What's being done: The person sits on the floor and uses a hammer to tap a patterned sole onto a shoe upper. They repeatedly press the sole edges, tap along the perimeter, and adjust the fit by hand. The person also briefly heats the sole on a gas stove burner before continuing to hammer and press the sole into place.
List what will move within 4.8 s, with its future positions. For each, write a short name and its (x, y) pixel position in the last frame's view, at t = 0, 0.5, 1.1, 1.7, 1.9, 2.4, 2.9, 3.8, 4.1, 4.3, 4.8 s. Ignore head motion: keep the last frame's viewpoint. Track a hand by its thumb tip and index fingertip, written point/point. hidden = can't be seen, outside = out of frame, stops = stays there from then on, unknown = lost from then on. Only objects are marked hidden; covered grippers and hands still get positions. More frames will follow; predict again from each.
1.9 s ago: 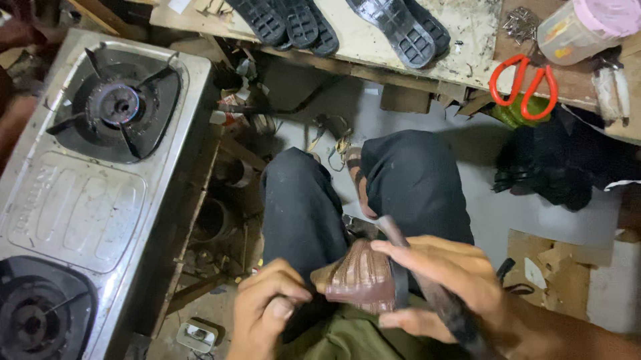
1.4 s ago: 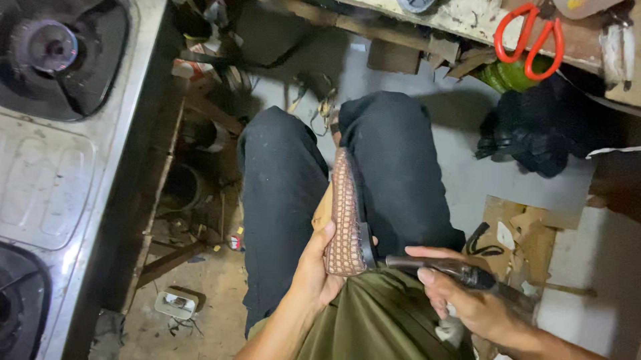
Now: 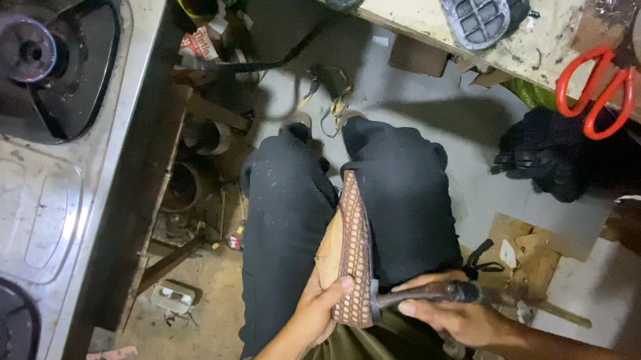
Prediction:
brown woven shoe on a last with black sole: (351, 252) (356, 248) (344, 232) (342, 187) (339, 182) (339, 185) (344, 182) (360, 178) (363, 180) (360, 179) (364, 185)
hammer with white-wrapped handle: (456, 294) (457, 287) (414, 280) outside (364, 207) (381, 182) (435, 231) outside (549, 278) (438, 213) (483, 190)
left hand: (348, 280)/(346, 249) (353, 279)/(347, 243) (314, 307)/(300, 229) (287, 202)/(280, 176) (290, 197)/(281, 172) (284, 198)/(275, 174) (291, 188)/(282, 166) (337, 210)/(328, 157) (339, 212)/(329, 168) (340, 210)/(330, 168) (341, 219)/(332, 176)
right hand: (407, 307)/(394, 296) (407, 284)/(396, 275) (409, 301)/(410, 271) outside/(425, 316) (349, 235)/(355, 196) (390, 231)/(399, 203) (404, 259)/(402, 227) outside (471, 292)/(459, 262) (427, 247)/(433, 237) (462, 242)/(462, 233)

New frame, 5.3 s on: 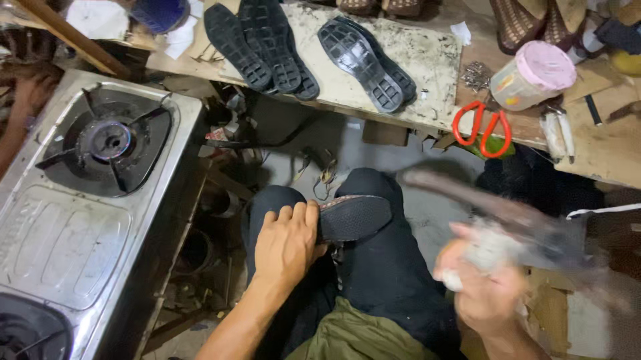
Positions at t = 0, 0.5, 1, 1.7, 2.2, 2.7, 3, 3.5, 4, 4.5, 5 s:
brown woven shoe on a last with black sole: (335, 220) (336, 210) (329, 208) (334, 206) (324, 207) (318, 208) (321, 208) (320, 215) stops
hammer with white-wrapped handle: (501, 228) (482, 244) (413, 226) (373, 234) (366, 231) (371, 241) (470, 253) (423, 212) (402, 223) (438, 224) (485, 239)
left hand: (320, 248)/(310, 204) (324, 240)/(305, 200) (324, 240)/(310, 189) (322, 236)/(306, 196) (291, 238)/(283, 187) (292, 234)/(276, 193) (295, 238)/(280, 194) (286, 237)/(270, 191) (332, 239)/(336, 186) (338, 243)/(339, 190) (338, 242)/(337, 191)
right hand: (446, 256)/(446, 230) (447, 261)/(447, 246) (411, 265)/(416, 261) (381, 269)/(387, 250) (365, 255)/(372, 241) (359, 264)/(362, 248) (383, 272)/(383, 257) (406, 253)/(405, 230) (408, 261)/(410, 250) (422, 260)/(422, 243) (437, 261)/(439, 241)

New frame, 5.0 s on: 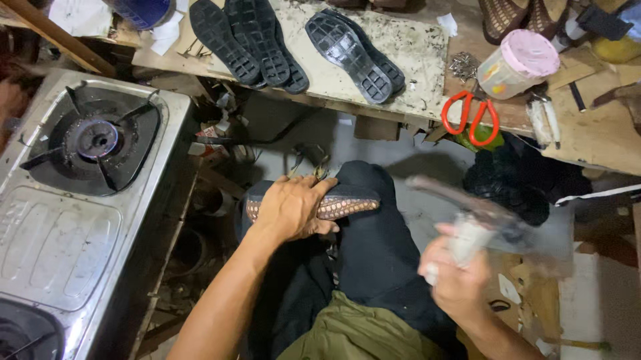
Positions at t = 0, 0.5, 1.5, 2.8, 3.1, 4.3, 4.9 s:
brown woven shoe on a last with black sole: (319, 204) (340, 259) (326, 262) (328, 258) (329, 257) (339, 262) (331, 280)
hammer with white-wrapped handle: (476, 220) (404, 217) (434, 308) (393, 314) (393, 331) (400, 296) (400, 296)
left hand: (332, 231)/(330, 181) (334, 289)/(355, 234) (332, 267)/(320, 246) (330, 264)/(324, 248) (326, 263)/(323, 247) (276, 258)/(258, 227) (232, 246)/(246, 212)
right hand: (429, 243)/(431, 224) (395, 263)/(391, 250) (409, 309)/(410, 266) (363, 320)/(354, 295) (366, 328)/(357, 299) (378, 289)/(401, 234) (370, 312)/(355, 274)

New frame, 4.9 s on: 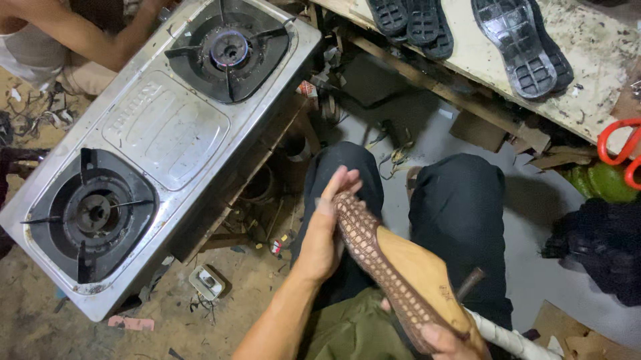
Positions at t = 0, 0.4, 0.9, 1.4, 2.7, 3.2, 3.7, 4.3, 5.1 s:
brown woven shoe on a last with black sole: (403, 275) (378, 277) (371, 287) (370, 297) outside outside outside outside outside
brown woven shoe on a last: hidden hidden hidden hidden outside outside outside outside (415, 224)
left hand: (324, 202)/(342, 174) (311, 207)/(341, 206) (312, 205)/(342, 207) (314, 205)/(344, 205) (364, 189)/(380, 180) (373, 164)/(380, 148) (373, 163)/(376, 152) (382, 160)/(384, 151) (409, 202)/(401, 163)
right hand: (427, 324)/(418, 279) (402, 325)/(386, 315) (392, 354)/(387, 324) outside/(437, 306) (613, 177)/outside outside outside outside (462, 217)/(455, 183)

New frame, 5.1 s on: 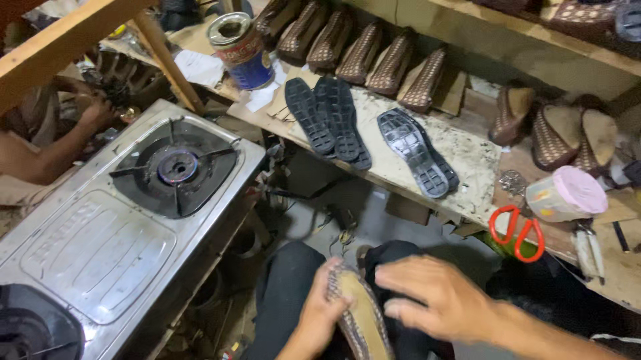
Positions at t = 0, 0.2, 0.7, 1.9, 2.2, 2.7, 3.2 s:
brown woven shoe on a last: (361, 315) (362, 313) (366, 314) (266, 186) (196, 93) (98, 186) (163, 138)
black rubber sole: (340, 118) (340, 118) (382, 112) (419, 254) stops
left hand: (352, 296)/(341, 257) (357, 292)/(351, 265) (362, 291)/(355, 264) (251, 231)/(237, 219) (194, 113)/(177, 103) (114, 160)/(85, 147) (147, 142)/(142, 138)
right hand: (394, 309)/(384, 278) (350, 191)/(351, 166) (407, 126)/(409, 109) (424, 287)/(433, 267) (429, 289)/(436, 272) stops

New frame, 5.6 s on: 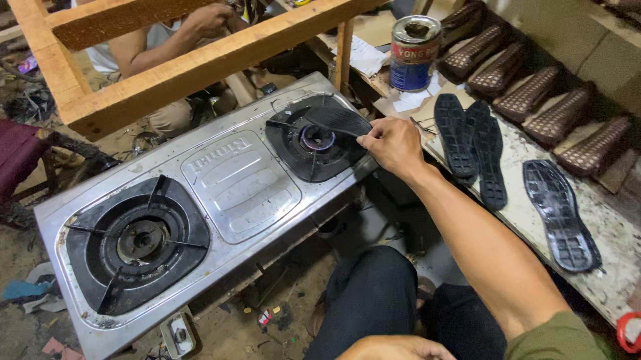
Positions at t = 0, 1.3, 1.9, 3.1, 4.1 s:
black rubber sole: (339, 122) outside outside outside outside
right hand: (359, 140)/(371, 135) outside outside outside outside

